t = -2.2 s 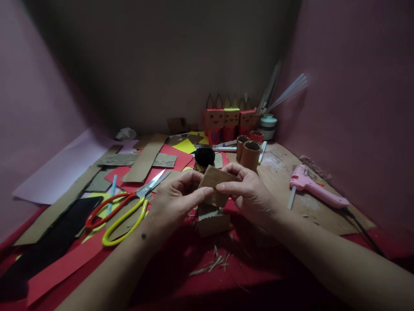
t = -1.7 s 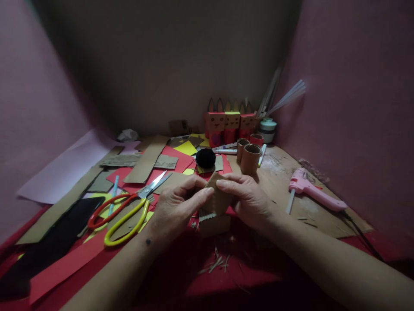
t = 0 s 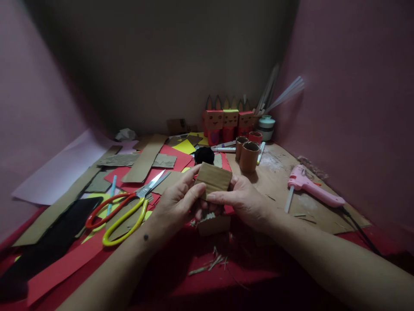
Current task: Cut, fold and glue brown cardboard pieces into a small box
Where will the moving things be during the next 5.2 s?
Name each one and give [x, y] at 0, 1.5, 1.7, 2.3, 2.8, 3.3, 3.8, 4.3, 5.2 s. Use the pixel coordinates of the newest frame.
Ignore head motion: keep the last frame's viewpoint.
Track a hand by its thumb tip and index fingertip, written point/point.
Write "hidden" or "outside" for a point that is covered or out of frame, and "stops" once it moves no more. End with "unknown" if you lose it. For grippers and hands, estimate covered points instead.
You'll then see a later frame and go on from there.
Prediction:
small brown cardboard squares: [213, 181] [212, 192] [214, 189] [219, 166] [218, 172] [218, 173] [216, 170] [212, 166] [216, 169]
left hand: [210, 184]/[208, 166] [207, 188]/[206, 191] [208, 183]/[206, 189] [211, 158]/[207, 169] [207, 166]/[206, 179] [213, 170]/[212, 161] [213, 169]/[211, 157] [212, 168]/[206, 153] [212, 172]/[209, 155]
right hand: [207, 198]/[204, 193] [213, 187]/[204, 183] [215, 181]/[206, 179] [222, 165]/[219, 160] [222, 174]/[217, 156] [221, 173]/[217, 152] [218, 184]/[218, 151] [228, 166]/[218, 153] [217, 190]/[214, 153]

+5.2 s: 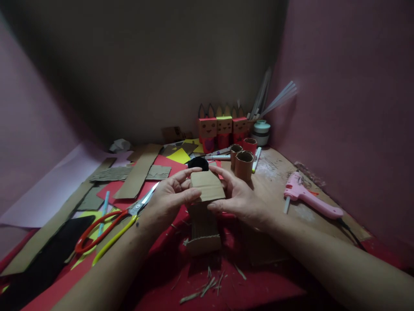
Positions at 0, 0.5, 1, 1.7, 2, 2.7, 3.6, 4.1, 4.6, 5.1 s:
small brown cardboard squares: [208, 186] [210, 184] [212, 180] [218, 176] [219, 176] [220, 179] [213, 181] [193, 160] [195, 171] [195, 176]
left hand: [203, 191]/[201, 170] [203, 190]/[202, 174] [207, 192]/[203, 176] [206, 190]/[202, 176] [204, 191]/[204, 173] [206, 197]/[206, 194] [199, 179]/[197, 187] [201, 180]/[200, 173] [214, 195]/[214, 191] [193, 174]/[178, 160]
right hand: [207, 213]/[207, 167] [214, 198]/[211, 170] unknown

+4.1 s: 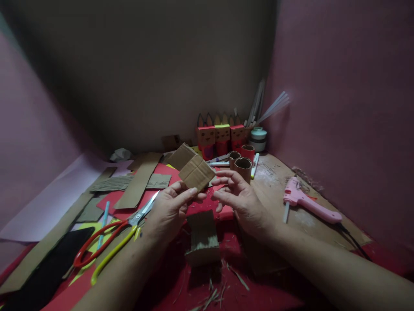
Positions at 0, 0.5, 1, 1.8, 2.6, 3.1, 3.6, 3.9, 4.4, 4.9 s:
small brown cardboard squares: [193, 168] [196, 180] [196, 184] [203, 190] [202, 193] [202, 199] [205, 192] [206, 191] [213, 197] [211, 192]
left hand: [201, 188]/[200, 181] [215, 203]/[215, 198] [194, 183]/[179, 169] [200, 196]/[200, 189] [201, 200]/[204, 192] [198, 203]/[200, 198] [200, 193]/[205, 192] [200, 190]/[203, 189] [200, 193]/[204, 192] [199, 191]/[200, 193]
right hand: [215, 193]/[217, 174] [215, 190]/[212, 194] [217, 198]/[213, 200] [219, 189]/[217, 170] [215, 197]/[215, 191] [217, 202]/[216, 196] [218, 192]/[219, 173] [219, 192]/[221, 176] [214, 201]/[212, 184] [211, 205]/[211, 177]

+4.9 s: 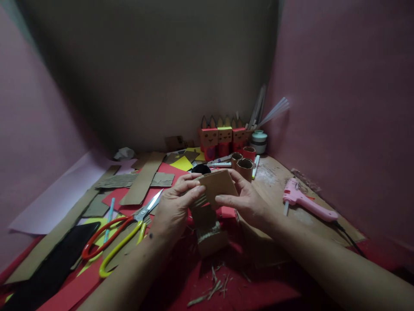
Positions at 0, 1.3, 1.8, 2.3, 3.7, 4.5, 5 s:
small brown cardboard squares: [216, 188] [208, 191] [228, 183] [233, 189] [226, 198] stops
red and yellow handled scissors: [131, 225] [130, 231] hidden hidden [185, 245] stops
left hand: [205, 187]/[205, 189] [131, 237]/[132, 229] unknown
right hand: [216, 199]/[216, 174] [204, 190]/[209, 173] [229, 184]/[233, 170] [226, 187]/[230, 176] [222, 198]/[227, 189] [219, 199]/[224, 188] [218, 199]/[222, 189]

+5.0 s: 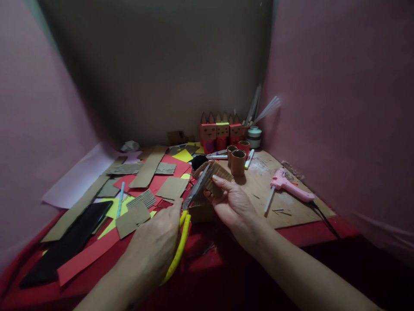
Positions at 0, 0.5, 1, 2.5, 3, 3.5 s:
left hand: [179, 226]/[186, 210] [173, 231]/[182, 220] [178, 228]/[183, 201] unknown
right hand: [211, 176]/[215, 170] [211, 177]/[216, 170] [213, 177]/[217, 171] [216, 178]/[222, 172] [219, 181]/[224, 173] [218, 181]/[223, 172]

